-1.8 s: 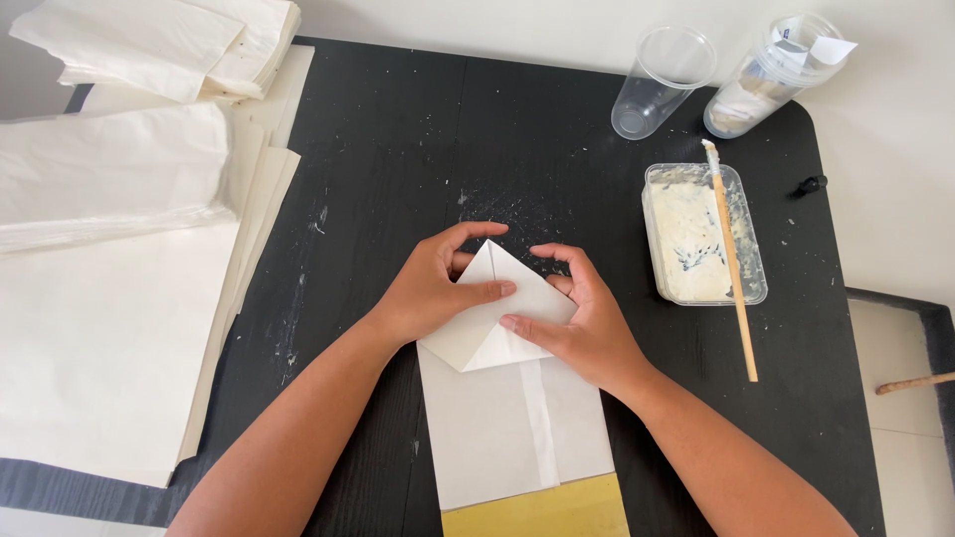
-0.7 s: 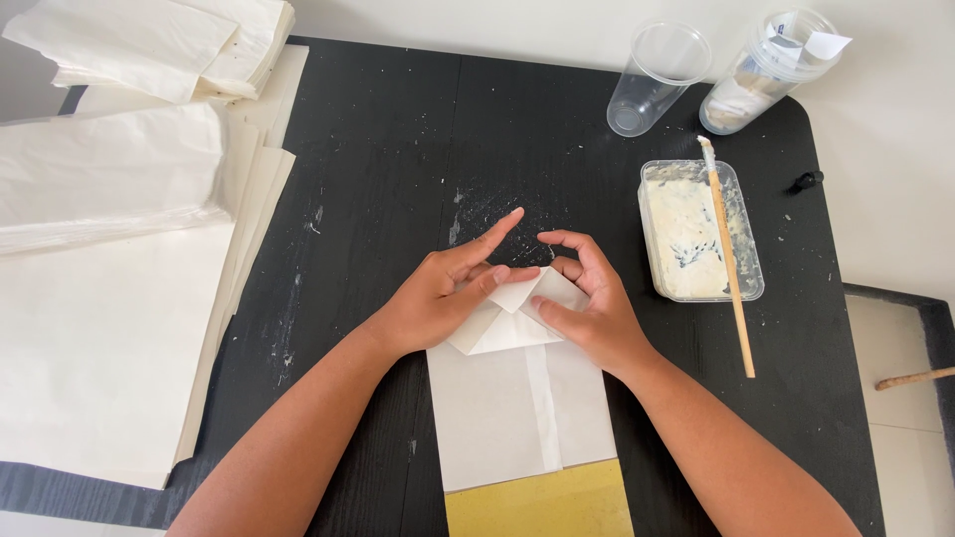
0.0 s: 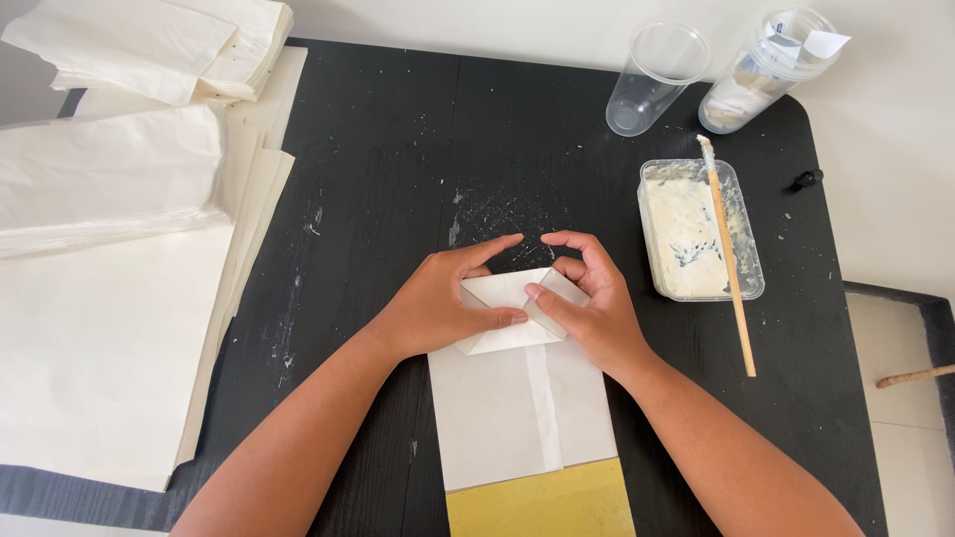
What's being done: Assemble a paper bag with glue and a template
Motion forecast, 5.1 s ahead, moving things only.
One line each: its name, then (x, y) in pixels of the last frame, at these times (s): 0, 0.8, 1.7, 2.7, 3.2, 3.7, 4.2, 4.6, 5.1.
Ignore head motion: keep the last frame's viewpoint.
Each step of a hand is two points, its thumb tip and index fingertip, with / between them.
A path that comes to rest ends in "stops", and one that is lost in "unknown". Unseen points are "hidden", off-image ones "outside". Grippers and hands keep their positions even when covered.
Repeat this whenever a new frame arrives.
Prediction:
white paper bag: (519, 379) (525, 356) (518, 352) (517, 355) (519, 352) (519, 351) (520, 351) (507, 386) (519, 365)
yellow-brown cardboard template: (536, 497) (530, 482) (517, 478) (516, 483) (517, 476) (516, 472) (520, 474) (524, 503) (522, 492)
left hand: (520, 320)/(519, 235) (472, 245)/(469, 198) (502, 263)/(504, 227) (507, 289)/(504, 226) (500, 278)/(504, 235) (501, 260)/(502, 241) (515, 282)/(508, 235) (514, 288)/(514, 284) (526, 305)/(514, 257)
right hand: (536, 295)/(546, 242) (545, 277)/(575, 224) (551, 264)/(558, 229) (535, 281)/(556, 232) (547, 267)/(552, 236) (561, 261)/(554, 239) (545, 271)/(551, 237) (513, 311)/(523, 256) (543, 288)/(555, 248)

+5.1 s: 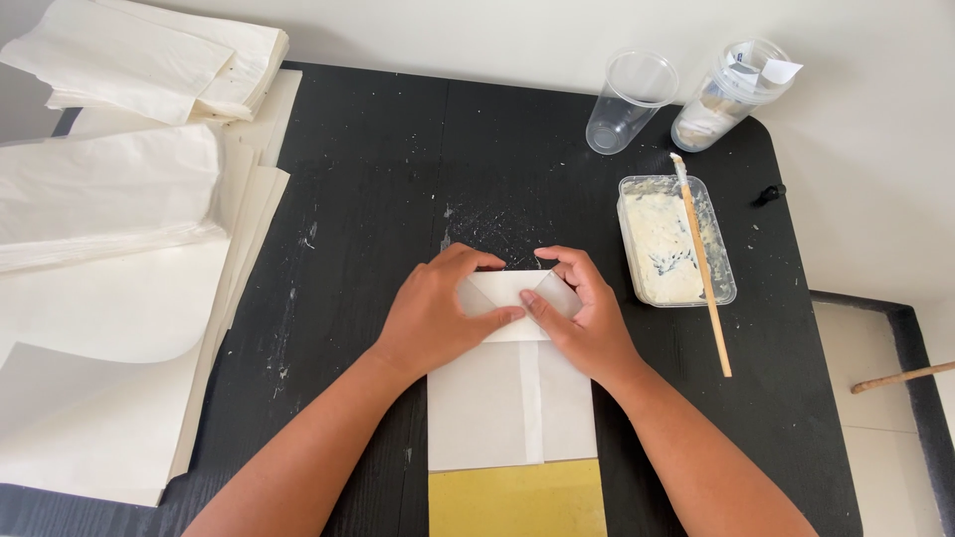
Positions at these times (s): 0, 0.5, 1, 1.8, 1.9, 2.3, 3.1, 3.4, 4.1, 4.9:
yellow-brown cardboard template: (515, 492) (511, 486) (511, 486) (512, 483) (511, 483) (511, 483) (510, 486) (509, 486) (502, 483) (489, 495)
left hand: (515, 311)/(503, 267) (512, 304)/(498, 252) (499, 288)/(487, 247) (483, 275)/(470, 234) (504, 296)/(492, 251) (485, 277)/(463, 231) (516, 306)/(493, 255) (493, 283)/(485, 259) (481, 267)/(482, 248) (494, 278)/(489, 246)
right hand: (530, 296)/(540, 258) (538, 281)/(543, 254) (565, 271)/(551, 256) (561, 269)/(551, 255) (551, 276)/(554, 254) (537, 284)/(550, 254) (528, 294)/(546, 255) (559, 272)/(547, 259) (525, 316)/(532, 259) (540, 294)/(548, 257)

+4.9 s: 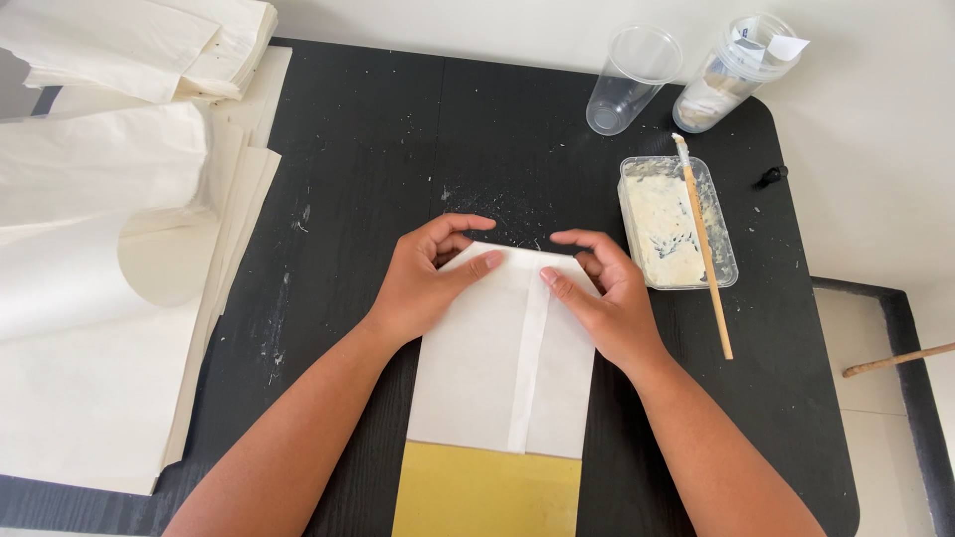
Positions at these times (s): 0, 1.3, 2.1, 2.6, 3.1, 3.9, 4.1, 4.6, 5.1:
white paper bag: (503, 351) (489, 280) (507, 275) (520, 266) (650, 226) (546, 216) (522, 253) (468, 175) (438, 126)
yellow-brown cardboard template: (491, 479) (341, 354) (351, 347) (361, 339) (375, 295) (450, 338) stops
left hand: (495, 261)/(489, 228) (364, 235)/(333, 269) (377, 225)/(346, 259) (381, 210)/(355, 253) (270, 204)/(204, 262) (417, 303)/(424, 199) (473, 327)/(512, 262) (399, 186)/(425, 196) (387, 118)/(413, 106)
right hand: (542, 277)/(550, 240) (606, 245)/(593, 265) (633, 247)/(619, 268) (648, 241)/(634, 265) (774, 215)/(761, 231) (647, 247)/(652, 214) (616, 248)/(613, 220) (545, 294)/(549, 229) (512, 312)/(499, 268)

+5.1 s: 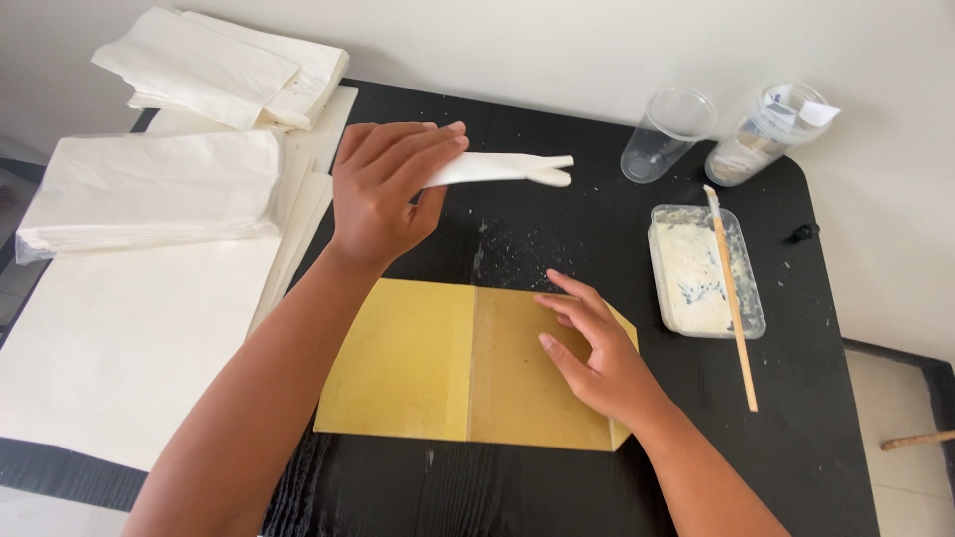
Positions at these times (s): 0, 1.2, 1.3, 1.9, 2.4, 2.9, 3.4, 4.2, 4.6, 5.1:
white paper bag: (489, 167) (449, 124) stops
white paper sheet: (127, 336) (127, 336) (127, 336) (127, 336) (107, 338) (94, 340) (92, 337) (117, 339) (103, 338) (16, 393)
left hand: (446, 158)/(470, 149) (365, 244)/(365, 192) (293, 301)/(292, 247) (151, 469)/(146, 403) (127, 452)/(125, 412) (112, 437)/(104, 391) (109, 413)/(93, 415) (147, 397)/(150, 399) (120, 399)/(135, 400) outside
right hand: (542, 341)/(532, 299) (532, 351)/(518, 323) (526, 355)/(512, 332) (270, 440)/(258, 419) (189, 413)/(178, 413) (160, 407)/(150, 389) (162, 382)/(148, 368) (260, 238)/(234, 204) (258, 217)/(238, 189) (231, 243)/(247, 177)

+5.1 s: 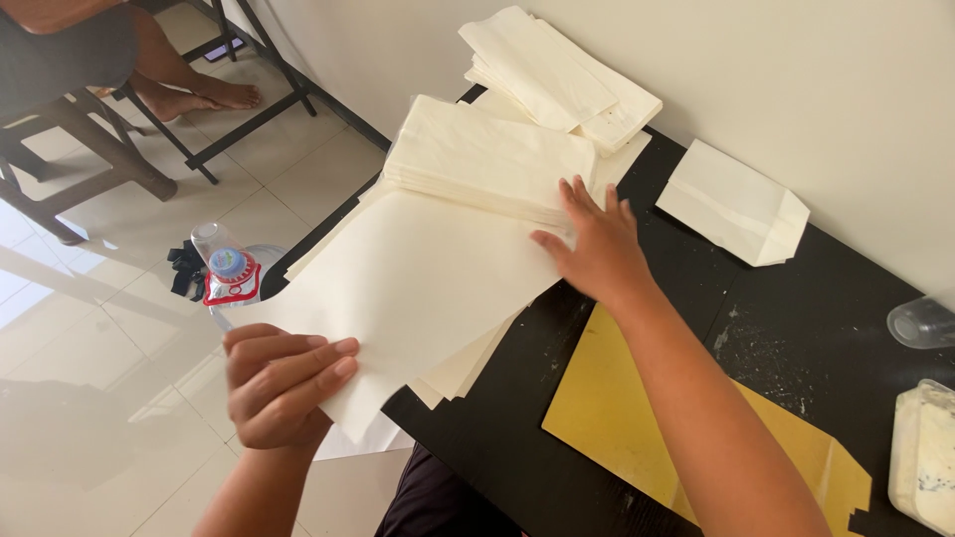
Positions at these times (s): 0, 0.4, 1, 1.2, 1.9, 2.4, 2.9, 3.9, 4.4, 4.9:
white paper sheet: (406, 291) (463, 366) (779, 370) (854, 396) (805, 400) (806, 426) (811, 443) (868, 476) (842, 452) (873, 445)
left hand: (322, 370)/(344, 365) (483, 481)/(494, 483) (610, 176)/(592, 187) (706, 214)/(691, 223) (696, 307)/(688, 289) (730, 356)/(708, 307) (797, 386)/(759, 322) (790, 427)/(858, 392) (754, 382)/(802, 350) (822, 525)/(863, 525)
right hand: (536, 231)/(563, 181) (559, 320)/(543, 308) outside outside outside/(943, 467) outside (918, 500)/(944, 447) (947, 491)/(891, 449) (927, 486)/(884, 449) outside/(857, 443)

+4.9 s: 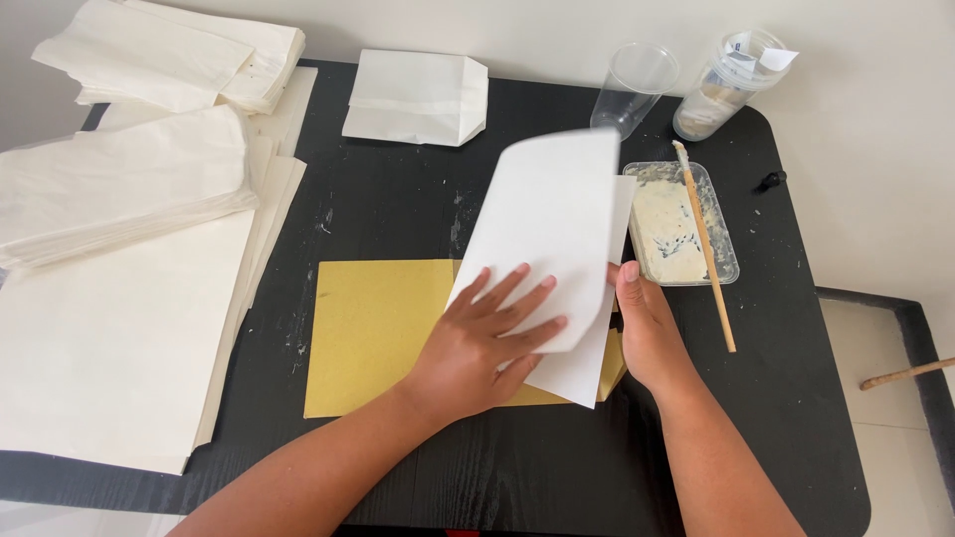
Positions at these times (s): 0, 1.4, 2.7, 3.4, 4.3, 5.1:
yellow-brown cardboard template: (418, 328) (460, 336) (238, 354) (455, 373) (549, 315) (538, 307)
white paper sheet: (545, 257) (899, 188) (483, 286) (572, 272) (572, 272) (396, 252)
left hand: (546, 348)/(568, 328) (585, 336)/(620, 295) (144, 192)/(166, 183) (360, 194)/(349, 199) (452, 411)/(485, 264) (312, 282)/(364, 226)
right hand: (628, 261)/(560, 257) (914, 253)/(923, 228) (600, 258)/(562, 237) (618, 289)/(553, 263) (592, 262)/(580, 238) (596, 265)/(592, 237)

